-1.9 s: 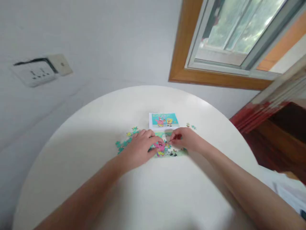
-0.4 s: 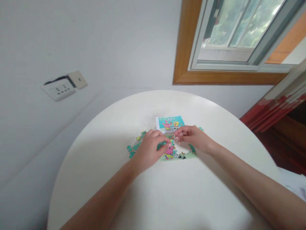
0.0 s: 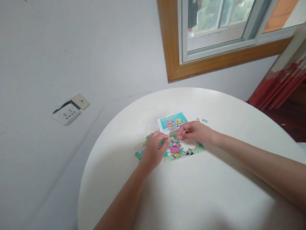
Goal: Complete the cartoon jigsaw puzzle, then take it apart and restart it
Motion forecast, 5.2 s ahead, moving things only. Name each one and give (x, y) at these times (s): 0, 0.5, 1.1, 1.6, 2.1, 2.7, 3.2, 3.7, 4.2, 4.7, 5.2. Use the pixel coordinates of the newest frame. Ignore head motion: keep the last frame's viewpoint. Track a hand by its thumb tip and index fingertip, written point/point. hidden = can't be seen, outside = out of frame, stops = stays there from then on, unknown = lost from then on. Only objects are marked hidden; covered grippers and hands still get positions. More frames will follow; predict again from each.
yellow and white puzzle piece: (178, 137) (177, 136) (176, 136) (194, 114) (197, 114) hidden hidden hidden hidden (200, 116) (200, 116)
left hand: (168, 139)/(169, 141) (169, 140)/(169, 142) (169, 140)/(170, 141) (171, 143)/(173, 142) (170, 146)/(173, 144) (170, 147)/(174, 144) (170, 147)/(174, 144) (137, 132)/(140, 130) (141, 145)/(141, 143) (144, 145)/(143, 144) (144, 150)/(147, 147)
right hand: (180, 138)/(179, 138) (180, 138)/(178, 140) (177, 137)/(180, 143) (195, 113)/(196, 117) (197, 114)/(197, 115) (201, 119)/(198, 119) (202, 118)/(197, 117) (206, 117)/(203, 118) (204, 116)/(201, 116) (174, 134)/(169, 136) (155, 149)/(153, 149)

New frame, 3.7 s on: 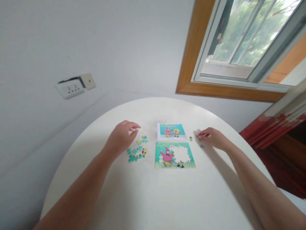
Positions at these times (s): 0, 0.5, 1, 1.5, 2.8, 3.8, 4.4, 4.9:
yellow and brown puzzle piece: (144, 151) (144, 151) (144, 151) (144, 152) (175, 151) (180, 159) stops
left hand: (136, 130)/(139, 129) (135, 144)/(135, 142) (138, 144)/(137, 143) (136, 149)/(141, 147) (168, 157)/(169, 154) (172, 167)/(181, 168) (174, 166)/(181, 169) (174, 164)/(181, 168)
right hand: (203, 137)/(199, 137) (201, 134)/(198, 134) (171, 142)/(165, 143) (148, 152)/(146, 151) (180, 150)/(176, 151) (185, 157)/(182, 159) stops

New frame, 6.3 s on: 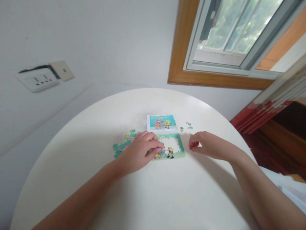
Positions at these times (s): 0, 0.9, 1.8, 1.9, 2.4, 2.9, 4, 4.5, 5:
teal puzzle piece: (190, 128) (190, 128) (190, 128) (190, 128) (189, 128) (182, 131) (168, 137) (164, 138) (162, 138)
left hand: (160, 150)/(165, 149) (135, 136)/(137, 136) (116, 158)/(121, 152) (118, 157)/(123, 153) (134, 143)/(136, 141) (152, 144)/(157, 141) (155, 141)/(159, 140) (157, 148)/(159, 141) (157, 148)/(159, 141)
right hand: (197, 148)/(191, 152) (197, 127)/(193, 126) (195, 129)/(193, 129) (194, 130)/(193, 130) (192, 130)/(192, 130) (183, 130)/(185, 132) (172, 136)/(172, 140) (165, 138)/(166, 141) (165, 139)/(166, 141)

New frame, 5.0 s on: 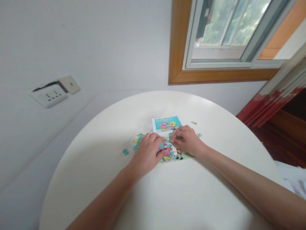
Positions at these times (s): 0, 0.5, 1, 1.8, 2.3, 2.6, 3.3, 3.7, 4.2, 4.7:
left hand: (165, 149)/(166, 142) (163, 142)/(165, 142) (163, 140)/(164, 142) (163, 147)/(166, 144) (163, 147)/(166, 144) (165, 146)/(167, 143) (167, 144)/(168, 147) (163, 142)/(166, 141) (166, 150)/(164, 143) (166, 150)/(164, 144)

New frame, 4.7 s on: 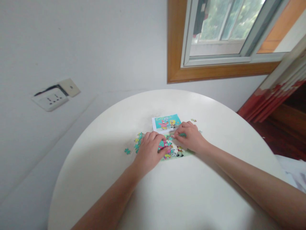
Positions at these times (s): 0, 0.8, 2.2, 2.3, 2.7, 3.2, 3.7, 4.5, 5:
teal puzzle piece: (172, 136) (194, 126) stops
teal puzzle piece: (200, 132) (200, 131) (169, 139) (169, 138) (169, 140) (169, 140) (169, 140) hidden hidden
right hand: (174, 134)/(176, 137) (204, 132)/(201, 132) (173, 139)/(170, 140) (174, 138)/(171, 139) (174, 140)/(171, 141) (180, 138)/(172, 138) (186, 131)/(175, 130) (190, 127)/(187, 125) (197, 120)/(195, 120)

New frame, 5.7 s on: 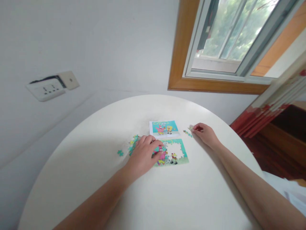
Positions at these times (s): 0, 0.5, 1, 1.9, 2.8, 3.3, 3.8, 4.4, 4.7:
yellow and white puzzle piece: (192, 128) (179, 141) (172, 147) (173, 150) stops
teal puzzle piece: hidden hidden hidden hidden (135, 153) (135, 153) (135, 153) (135, 153) (146, 137)
left hand: (162, 153)/(163, 147) (162, 153)/(162, 147) (162, 152)/(163, 147) (162, 152)/(162, 146) (128, 145)/(130, 143) (131, 159)/(133, 150) (133, 158)/(136, 153) (130, 157)/(131, 155) (131, 156)/(132, 154)
right hand: (193, 130)/(194, 131) (182, 141)/(179, 142) (174, 147)/(174, 151) (176, 149)/(173, 149) (177, 147)/(173, 149) (146, 153)/(143, 151) (145, 152)/(141, 150) (139, 154)/(136, 151) (152, 137)/(151, 139)

